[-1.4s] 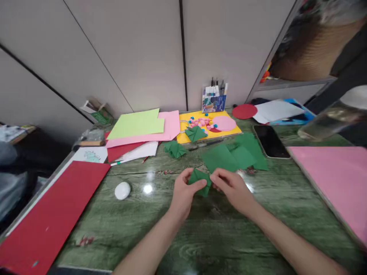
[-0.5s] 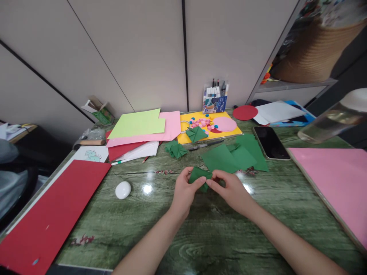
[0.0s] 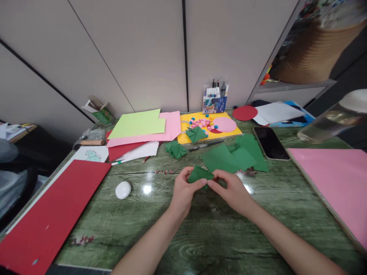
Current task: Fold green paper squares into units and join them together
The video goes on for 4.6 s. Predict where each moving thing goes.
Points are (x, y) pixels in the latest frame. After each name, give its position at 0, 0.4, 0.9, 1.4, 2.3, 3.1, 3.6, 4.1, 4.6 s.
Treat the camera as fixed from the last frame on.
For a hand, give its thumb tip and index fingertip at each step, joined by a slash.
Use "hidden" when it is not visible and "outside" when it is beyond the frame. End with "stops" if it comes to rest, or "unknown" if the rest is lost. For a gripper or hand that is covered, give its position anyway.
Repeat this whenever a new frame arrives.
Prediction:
green folded paper unit: (200, 175) (200, 175) (199, 179) (200, 178) (200, 173) (206, 168) stops
right hand: (209, 181)/(217, 187) (209, 181)/(216, 186) (209, 180)/(216, 191) (210, 179)/(216, 189) (210, 178)/(213, 182) (207, 181)/(214, 185) (215, 174)/(216, 160) (214, 174)/(214, 163) (218, 175)/(215, 171)

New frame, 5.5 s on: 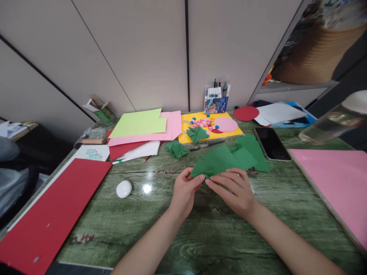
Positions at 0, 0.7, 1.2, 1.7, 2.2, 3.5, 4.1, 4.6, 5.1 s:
green folded paper unit: (204, 168) (200, 173) (203, 170) (204, 169) (208, 176) (209, 173) (208, 172) (207, 171) (205, 175)
left hand: (205, 176)/(201, 173) (205, 175)/(200, 171) (207, 176)/(200, 172) (208, 179)/(200, 171) (214, 187)/(205, 168) (214, 185)/(209, 176) (214, 184)/(208, 176) (212, 182)/(206, 175) (210, 180)/(205, 177)
right hand: (216, 187)/(204, 185) (213, 173)/(212, 166) (207, 180)/(214, 185) (208, 178)/(216, 184) (210, 180)/(211, 182) (211, 179)/(210, 179) (211, 179)/(211, 180) (210, 179)/(216, 183) (210, 182)/(221, 187)

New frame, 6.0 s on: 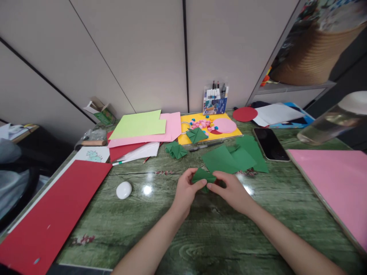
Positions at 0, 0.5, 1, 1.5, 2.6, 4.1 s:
green folded paper unit: (203, 177) (202, 178) (200, 177) (172, 156) (154, 153) (179, 157)
green folded paper unit: (178, 152) (178, 152) (178, 152) (178, 152) (178, 152) (203, 171)
green folded paper unit: (174, 149) (174, 149) (174, 149) hidden (166, 152) (185, 161)
left hand: (207, 181)/(202, 173) (207, 182)/(202, 180) (206, 180)/(202, 176) (177, 160)/(173, 157) (159, 153)/(154, 150) (181, 161)/(178, 158)
right hand: (207, 184)/(217, 189) (206, 186)/(215, 192) (204, 188)/(211, 196) (193, 186)/(194, 193) (174, 154)/(170, 145) (217, 172)/(206, 170)

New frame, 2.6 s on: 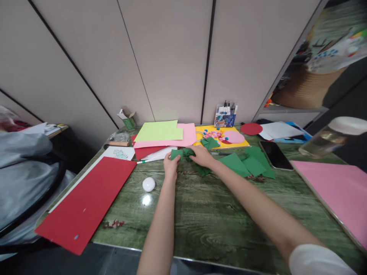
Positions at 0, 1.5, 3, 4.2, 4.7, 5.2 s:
green folded paper unit: (176, 154) (200, 158) (216, 169) (218, 170) stops
green folded paper unit: (201, 169) (220, 170) (234, 174) (232, 169) stops
green folded paper unit: (188, 154) (207, 160) stops
left hand: (181, 155)/(176, 152) (203, 161)/(198, 159) (222, 174)/(220, 171) (224, 174)/(223, 172) (225, 174)/(222, 173) (226, 175)/(222, 175)
right hand: (192, 157)/(189, 149) (231, 174)/(222, 171) (240, 175)/(237, 173) (238, 173)/(235, 172) stops

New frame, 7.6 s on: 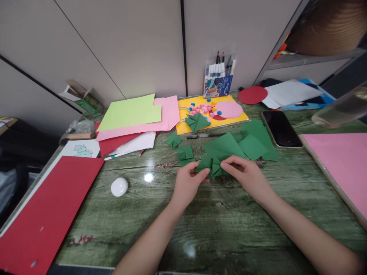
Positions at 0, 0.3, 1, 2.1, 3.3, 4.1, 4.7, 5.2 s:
right hand: (221, 164)/(221, 169) (222, 163)/(222, 168) (222, 165)/(222, 168) (227, 160)/(227, 167) (225, 162)/(225, 169) stops

